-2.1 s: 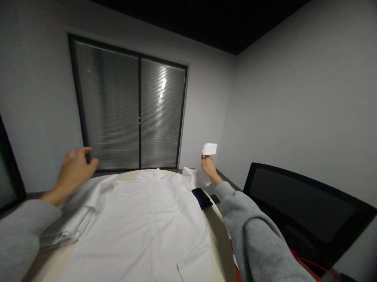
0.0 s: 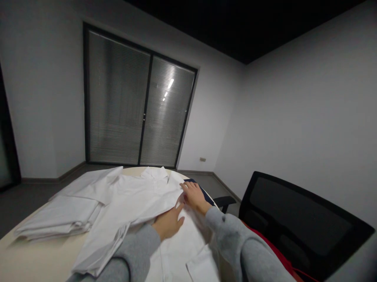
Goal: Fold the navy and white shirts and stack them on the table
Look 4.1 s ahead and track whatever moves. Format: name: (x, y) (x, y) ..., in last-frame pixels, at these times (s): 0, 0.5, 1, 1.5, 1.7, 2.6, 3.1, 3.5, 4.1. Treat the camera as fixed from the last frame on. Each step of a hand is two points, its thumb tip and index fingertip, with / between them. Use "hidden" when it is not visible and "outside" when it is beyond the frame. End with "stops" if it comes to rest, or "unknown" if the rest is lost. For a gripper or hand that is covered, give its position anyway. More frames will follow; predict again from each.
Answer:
white button-up shirt: (154, 223) (150, 218) (155, 215) (156, 232) (158, 233) (150, 228) (153, 229) (154, 227) (156, 228)
left hand: (184, 218)/(186, 205) (184, 218)/(185, 205) (183, 231)/(185, 214) (134, 237)/(140, 223) (132, 236)/(138, 222) (129, 242)/(137, 224) (145, 250)/(149, 229) (142, 251)/(147, 230) (127, 229)/(133, 219)
right hand: (185, 197)/(180, 185) (194, 185)/(195, 184) (192, 188)/(194, 187) (197, 191)/(196, 183) (190, 242)/(181, 230) (156, 211)/(157, 196) (157, 207)/(159, 197) (178, 182)/(182, 175) (197, 190)/(194, 179)

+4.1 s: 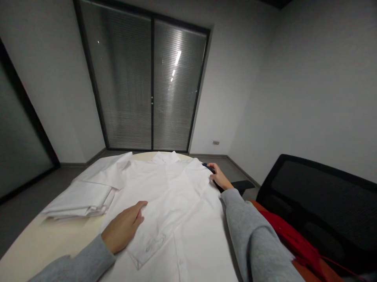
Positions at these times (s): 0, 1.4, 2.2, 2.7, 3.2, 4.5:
left hand: (140, 215)/(146, 204) (143, 216)/(149, 204) (97, 170)/(79, 164) (127, 153)/(133, 153) (167, 209)/(168, 205) (140, 165)/(138, 161)
right hand: (212, 176)/(208, 164) (192, 177)/(197, 169) (192, 177)/(196, 170) (192, 177)/(196, 170) (198, 173)/(196, 170) (220, 208)/(215, 205)

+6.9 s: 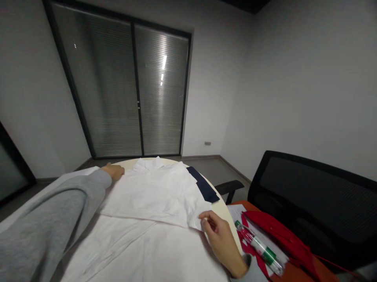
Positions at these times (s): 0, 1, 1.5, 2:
white button-up shirt: (150, 221) (147, 223) (147, 229) (158, 228)
left hand: (119, 175)/(121, 175) (131, 178)/(127, 171) (128, 182)/(118, 178) unknown
right hand: (203, 219)/(199, 221) (196, 226)/(193, 211) (188, 243)/(185, 218) (188, 243)/(185, 219)

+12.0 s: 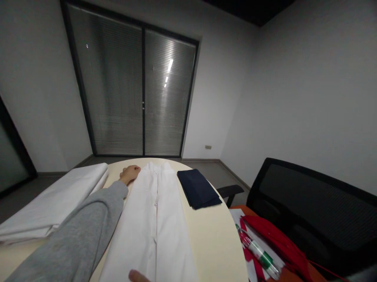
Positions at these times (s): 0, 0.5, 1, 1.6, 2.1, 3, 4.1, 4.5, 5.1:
white button-up shirt: (156, 223) (155, 221) (154, 221) (150, 217) (157, 207) (156, 203) (157, 204) (155, 201) outside
left hand: (139, 169)/(139, 171) (146, 169)/(144, 164) (157, 180)/(156, 172) (144, 166)/(144, 165) (148, 166)/(147, 167) (152, 162)/(150, 163) (150, 174)/(150, 171) (145, 169)/(147, 167) (111, 220)/(121, 217)

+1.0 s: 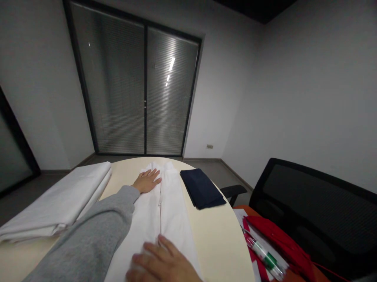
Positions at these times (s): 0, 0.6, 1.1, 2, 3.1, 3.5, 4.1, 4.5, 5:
white button-up shirt: (158, 219) (154, 215) (160, 205) (160, 202) (160, 202) (158, 200) outside outside outside
left hand: (160, 179)/(160, 171) (147, 165)/(148, 163) (151, 164)/(150, 166) (155, 160)/(153, 161) (154, 173)/(153, 169) (149, 167)/(150, 165) (118, 219)/(127, 216) outside outside

